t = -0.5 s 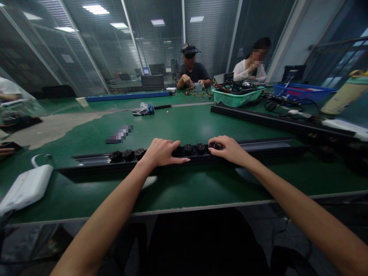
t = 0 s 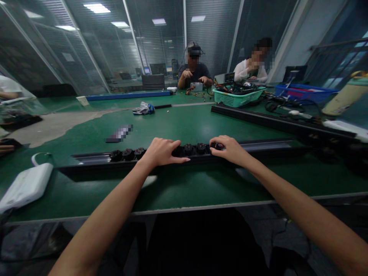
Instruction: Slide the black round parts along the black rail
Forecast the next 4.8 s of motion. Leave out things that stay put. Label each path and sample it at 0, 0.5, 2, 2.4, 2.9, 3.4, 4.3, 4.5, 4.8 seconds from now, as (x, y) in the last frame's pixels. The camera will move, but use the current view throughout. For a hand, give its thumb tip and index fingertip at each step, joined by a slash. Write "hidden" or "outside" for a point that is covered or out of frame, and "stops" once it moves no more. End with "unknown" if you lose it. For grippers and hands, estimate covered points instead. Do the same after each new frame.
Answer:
black round part: (218, 146) (218, 147) (222, 146) (223, 145) (223, 145) stops
right hand: (211, 150)/(210, 148) (212, 149)/(211, 148) (216, 149)/(215, 148) (217, 149)/(216, 148) (217, 149)/(217, 148) stops

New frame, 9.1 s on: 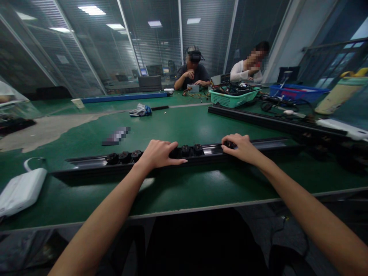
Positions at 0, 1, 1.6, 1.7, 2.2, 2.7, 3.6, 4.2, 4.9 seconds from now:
black round part: (229, 145) (231, 145) (232, 145) (232, 144) (232, 144) (233, 144) (235, 144) stops
right hand: (222, 147)/(222, 147) (223, 147)/(224, 147) (224, 147)/(225, 146) (224, 147)/(225, 147) (225, 148)/(225, 147) (226, 147)/(225, 147) (227, 147)/(226, 147) (228, 147)/(228, 146) (228, 145)/(231, 146)

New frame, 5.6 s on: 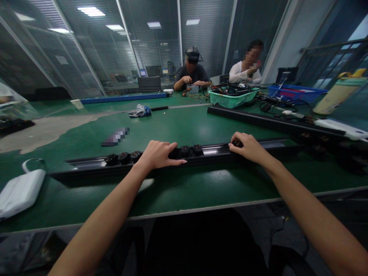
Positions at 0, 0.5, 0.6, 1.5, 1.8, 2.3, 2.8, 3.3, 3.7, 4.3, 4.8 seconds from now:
black round part: (237, 143) (239, 143) (239, 143) (240, 142) (239, 142) (241, 143) (243, 142) stops
right hand: (229, 145)/(233, 145) (231, 145)/(235, 145) (231, 145)/(235, 145) (232, 145)/(235, 145) (232, 145)/(236, 145) (233, 145)/(237, 145) (234, 145)/(239, 145) (235, 145)/(239, 145) (235, 145)/(240, 145) stops

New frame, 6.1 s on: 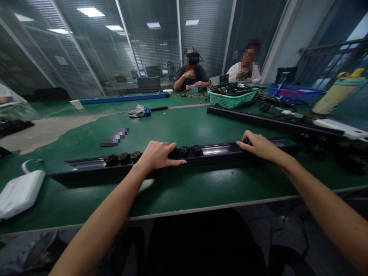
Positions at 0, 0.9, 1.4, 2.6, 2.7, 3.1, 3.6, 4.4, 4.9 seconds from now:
black round part: (247, 141) (250, 141) (252, 141) (256, 141) (256, 141) (257, 140) stops
right hand: (238, 144)/(244, 143) (242, 142)/(246, 143) (244, 142)/(248, 142) (248, 141)/(252, 142) (248, 142)/(252, 142) (249, 142)/(253, 142) (250, 141)/(254, 142) stops

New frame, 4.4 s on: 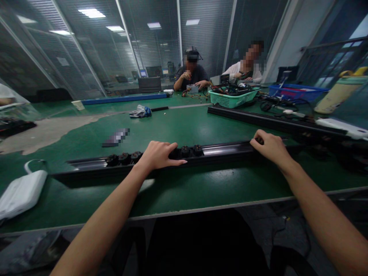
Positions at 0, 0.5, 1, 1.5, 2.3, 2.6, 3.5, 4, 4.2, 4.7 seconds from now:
black round part: (260, 140) (260, 140) (261, 140) (262, 140) (264, 140) (266, 139) (271, 139) stops
right hand: (252, 141)/(255, 142) (253, 141)/(256, 142) (253, 141)/(257, 142) (254, 140)/(257, 141) (254, 141)/(258, 142) (256, 142)/(258, 142) (260, 140)/(263, 141) (262, 140)/(265, 141) stops

